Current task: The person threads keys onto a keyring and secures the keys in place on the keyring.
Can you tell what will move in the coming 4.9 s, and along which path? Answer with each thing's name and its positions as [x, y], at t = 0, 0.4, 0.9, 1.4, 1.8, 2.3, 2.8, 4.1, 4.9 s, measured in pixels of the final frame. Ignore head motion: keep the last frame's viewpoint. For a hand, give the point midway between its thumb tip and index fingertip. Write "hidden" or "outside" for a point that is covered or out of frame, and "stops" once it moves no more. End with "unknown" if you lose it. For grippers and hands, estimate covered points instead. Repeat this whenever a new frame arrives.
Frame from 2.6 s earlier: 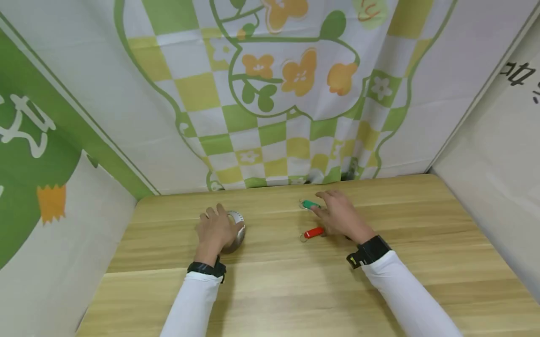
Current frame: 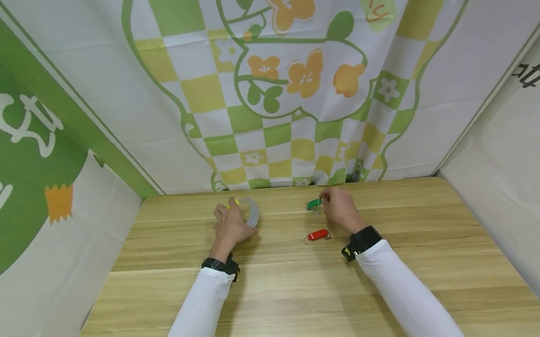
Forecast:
curved metal keyring plate with yellow handle: [248, 212] [255, 207] [263, 205] [271, 206] stops
key with green tag: [314, 204] [314, 205] [316, 205] [313, 205] [309, 203] [304, 205] [300, 206] stops
left hand: [238, 212] [245, 207] [252, 201] [258, 205] [259, 205] [260, 204] [262, 203] [267, 203] [268, 203]
right hand: [314, 199] [310, 193] [310, 190] [305, 188] [302, 189] [297, 190] stops

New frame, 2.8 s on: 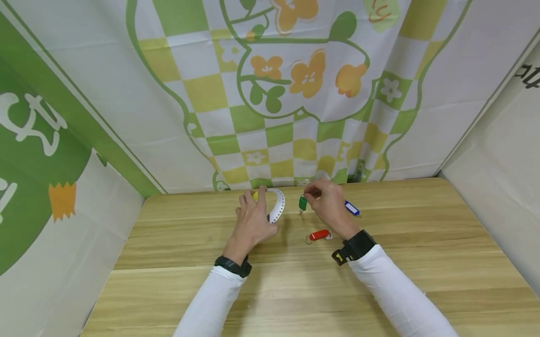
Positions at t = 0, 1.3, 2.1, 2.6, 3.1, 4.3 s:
curved metal keyring plate with yellow handle: [273, 205] [275, 204] [275, 205] [279, 205] [282, 206] [285, 207]
left hand: [264, 203] [269, 202] [269, 203] [273, 203] [275, 203] [277, 206]

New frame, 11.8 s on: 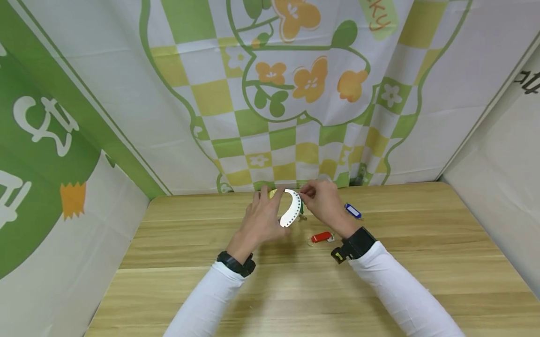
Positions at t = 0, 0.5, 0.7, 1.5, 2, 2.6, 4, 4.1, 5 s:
right hand: [292, 194] [292, 194] [292, 194] [292, 194] [291, 193] [291, 193] [291, 198] [291, 199] [340, 199]

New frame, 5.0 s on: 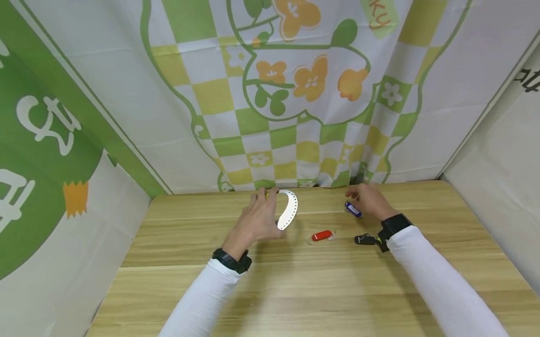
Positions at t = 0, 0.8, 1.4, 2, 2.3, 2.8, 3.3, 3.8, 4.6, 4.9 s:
key with blue tag: [353, 209] [352, 210] [342, 202] [341, 199] [335, 199] [326, 199] [318, 205] [313, 204] [309, 206] [308, 205]
right hand: [340, 198] [336, 201] [336, 189] [336, 184] [328, 183] [317, 184] [308, 190] [305, 188] stops

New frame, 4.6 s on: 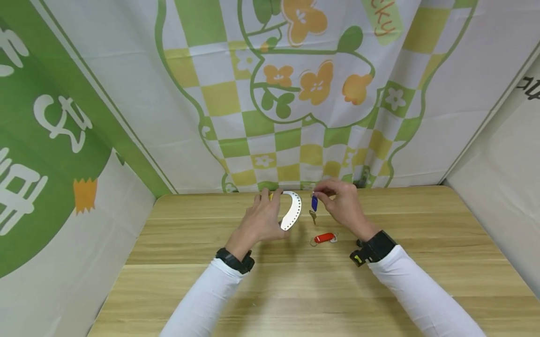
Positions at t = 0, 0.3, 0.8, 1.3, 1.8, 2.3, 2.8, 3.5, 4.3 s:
key with blue tag: [314, 206] [313, 205] [313, 205] [310, 210] [305, 213] stops
right hand: [306, 192] [306, 191] [308, 191] [305, 196] [301, 201] [300, 201] stops

